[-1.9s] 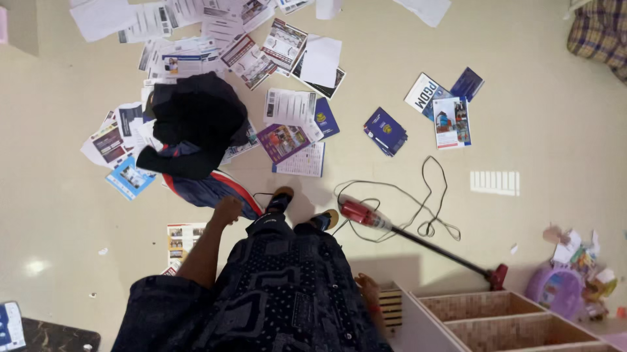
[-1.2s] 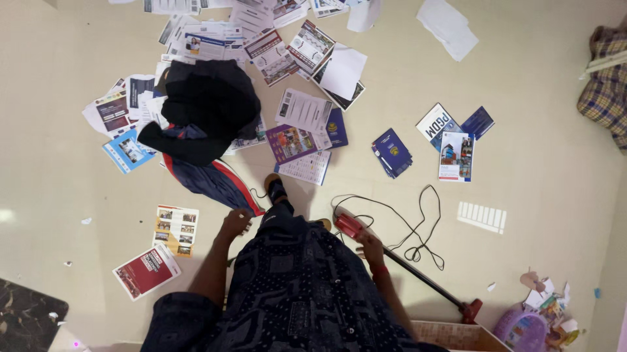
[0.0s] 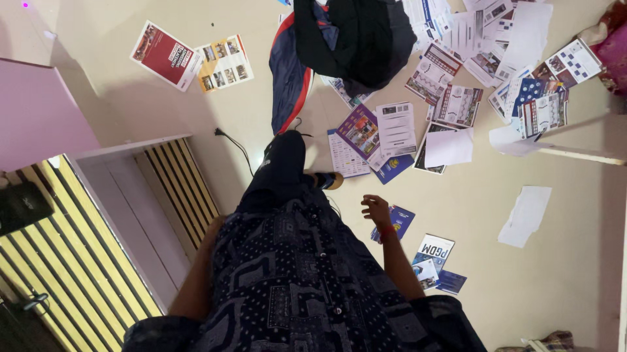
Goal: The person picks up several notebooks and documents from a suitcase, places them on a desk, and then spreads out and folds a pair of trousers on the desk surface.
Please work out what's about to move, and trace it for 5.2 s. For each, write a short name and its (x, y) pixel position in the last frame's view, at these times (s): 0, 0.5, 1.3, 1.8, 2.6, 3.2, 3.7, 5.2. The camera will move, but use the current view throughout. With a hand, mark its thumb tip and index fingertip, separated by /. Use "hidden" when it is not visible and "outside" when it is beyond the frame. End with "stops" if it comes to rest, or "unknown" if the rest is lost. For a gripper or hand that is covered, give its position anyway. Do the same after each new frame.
bundle of dark clothes: (338, 44) (338, 44) (338, 44) (338, 44) (337, 55) (323, 50) (316, 46) (317, 17)
left hand: (238, 218)/(235, 219) (208, 133)/(210, 137) (257, 66)/(258, 68) (276, 69)/(271, 69) (293, 61)/(289, 67) (284, 63)/(278, 60) (277, 67)/(274, 68) (251, 51)/(266, 33)
right hand: (363, 196)/(361, 194) (332, 182)/(330, 183) (333, 106)/(333, 111) (335, 65)/(343, 64) (351, 67)/(359, 58) (333, 68)/(331, 71) (336, 71)/(339, 69) unknown

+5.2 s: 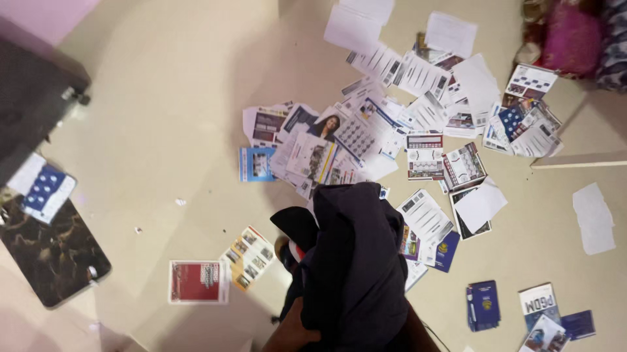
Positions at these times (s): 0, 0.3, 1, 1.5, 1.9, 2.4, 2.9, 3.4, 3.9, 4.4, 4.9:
bundle of dark clothes: (351, 259) (389, 305) outside outside outside outside outside outside outside outside outside
left hand: (315, 328)/(311, 289) (300, 322)/(311, 275) outside outside outside outside outside outside outside outside outside

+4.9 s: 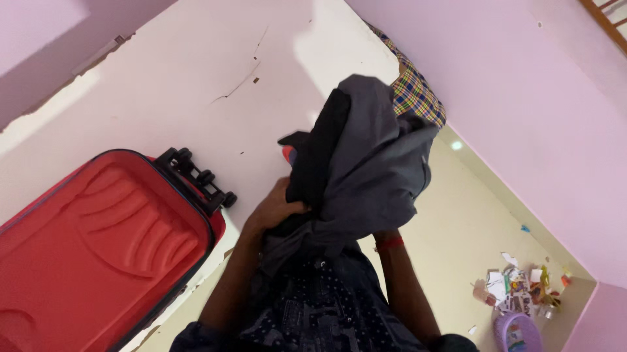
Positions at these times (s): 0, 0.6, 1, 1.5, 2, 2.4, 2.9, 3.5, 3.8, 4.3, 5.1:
bundle of dark clothes: (358, 161) (308, 73) (295, 89) (296, 90) (308, 107) (299, 90) (284, 84) (292, 85) stops
red suitcase: (98, 254) (98, 254) (98, 254) (98, 254) (98, 254) (98, 254) (98, 254) (98, 254) (98, 254) (98, 254) (96, 239)
left hand: (306, 206)/(306, 182) (298, 117)/(280, 104) (313, 150)/(290, 143) (279, 162)/(280, 164) (322, 165)/(313, 169) (312, 142)/(310, 143) (308, 163)/(303, 167) (326, 231)/(329, 232) (352, 246)/(355, 246) (283, 293)/(286, 290) outside

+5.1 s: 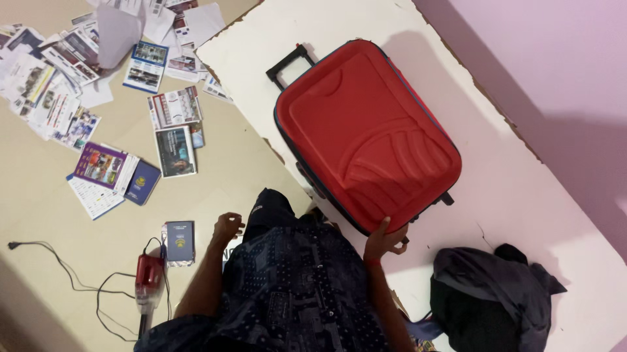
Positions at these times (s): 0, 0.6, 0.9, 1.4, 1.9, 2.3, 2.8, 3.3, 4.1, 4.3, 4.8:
left hand: (240, 218)/(241, 217) (303, 96)/(299, 79) (302, 100)/(301, 80) (320, 58)/(328, 58) (345, 53)/(349, 55) (322, 67)/(326, 64) (268, 116)/(271, 114) (270, 143)/(268, 142) (276, 138)/(270, 140) (262, 130)/(268, 134) (288, 113)/(272, 118)
right hand: (387, 219)/(405, 224) (391, 220)/(410, 228) (395, 220)/(410, 227) (342, 145)/(361, 142) (267, 121)/(306, 100) (267, 127)/(307, 106) (276, 126)/(306, 105) (282, 134)/(303, 110) (279, 122)/(272, 136) (275, 127)/(271, 136) (280, 140)/(279, 148)

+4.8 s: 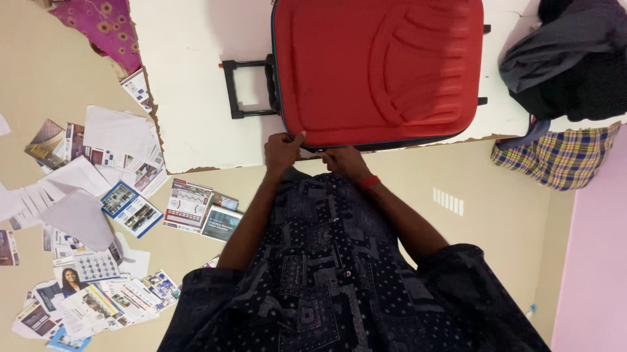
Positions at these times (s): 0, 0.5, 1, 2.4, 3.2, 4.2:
red suitcase: (377, 66) (381, 66) (377, 65) (384, 59) (385, 56) (390, 53)
left hand: (306, 135)/(298, 151) (304, 134)/(297, 150) (310, 144)/(324, 149) (442, 144)/(451, 105) (461, 134)/(465, 97) (467, 113)/(476, 90)
right hand: (322, 157)/(327, 162) (396, 151)/(395, 154) (424, 146)/(418, 154) (489, 118)/(486, 117) (485, 117)/(481, 116) (493, 84)/(489, 85)

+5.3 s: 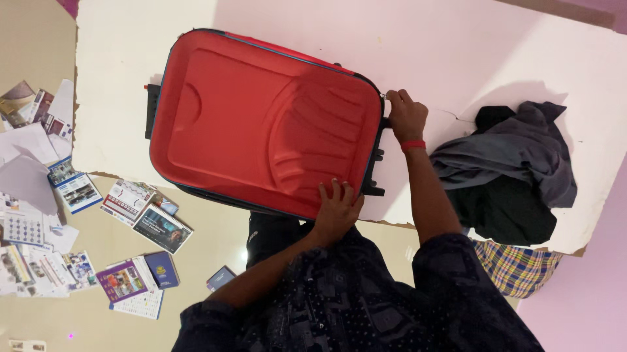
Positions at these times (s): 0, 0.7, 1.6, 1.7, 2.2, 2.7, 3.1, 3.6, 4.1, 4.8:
red suitcase: (266, 124) (260, 128) (273, 123) (268, 126) (255, 117) (145, 91) (106, 88) (39, 92) outside outside
left hand: (356, 206)/(361, 189) (341, 219)/(360, 193) (193, 153)/(176, 145) (188, 152)/(172, 143) (180, 143)/(167, 136) (66, 127)/(57, 121) (24, 122)/(17, 118) outside outside outside
right hand: (395, 101)/(390, 97) (363, 82)/(365, 71) (331, 179)/(366, 186) (343, 179)/(366, 181) (334, 180)/(343, 172) (239, 166)/(251, 156) (204, 161)/(218, 150) (166, 164)/(182, 153) (171, 135)/(191, 118) (99, 53)/(120, 18)

